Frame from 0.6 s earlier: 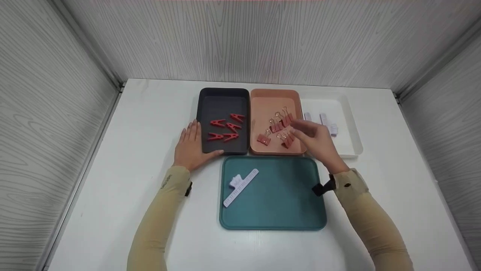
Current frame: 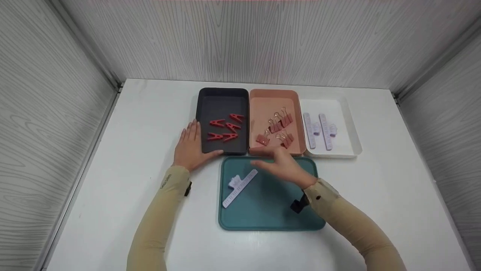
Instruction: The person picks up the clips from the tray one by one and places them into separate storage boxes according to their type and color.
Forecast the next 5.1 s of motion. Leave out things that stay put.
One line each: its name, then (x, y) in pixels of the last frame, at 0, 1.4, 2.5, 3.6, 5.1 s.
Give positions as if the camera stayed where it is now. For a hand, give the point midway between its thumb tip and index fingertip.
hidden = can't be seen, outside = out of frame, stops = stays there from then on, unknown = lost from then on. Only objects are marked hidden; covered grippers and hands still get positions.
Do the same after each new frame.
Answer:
long lavender bag clip: (240, 187) (236, 190) (240, 193) (239, 192) (256, 173)
right hand: (247, 153) (229, 182) (236, 182) (238, 186) (256, 168)

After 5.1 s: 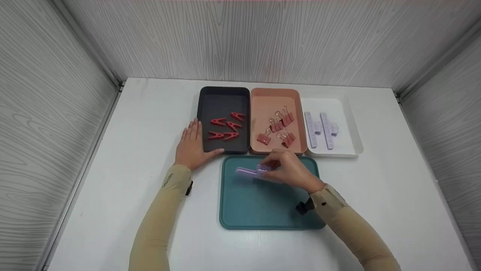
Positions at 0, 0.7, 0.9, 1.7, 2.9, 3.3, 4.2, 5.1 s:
long lavender bag clip: (257, 172) (270, 167) (274, 164) (291, 150) (323, 128) (338, 121) (345, 123) (339, 130)
right hand: (256, 167) (271, 160) (275, 156) (295, 142) (329, 121) (344, 116) (350, 117) (347, 121)

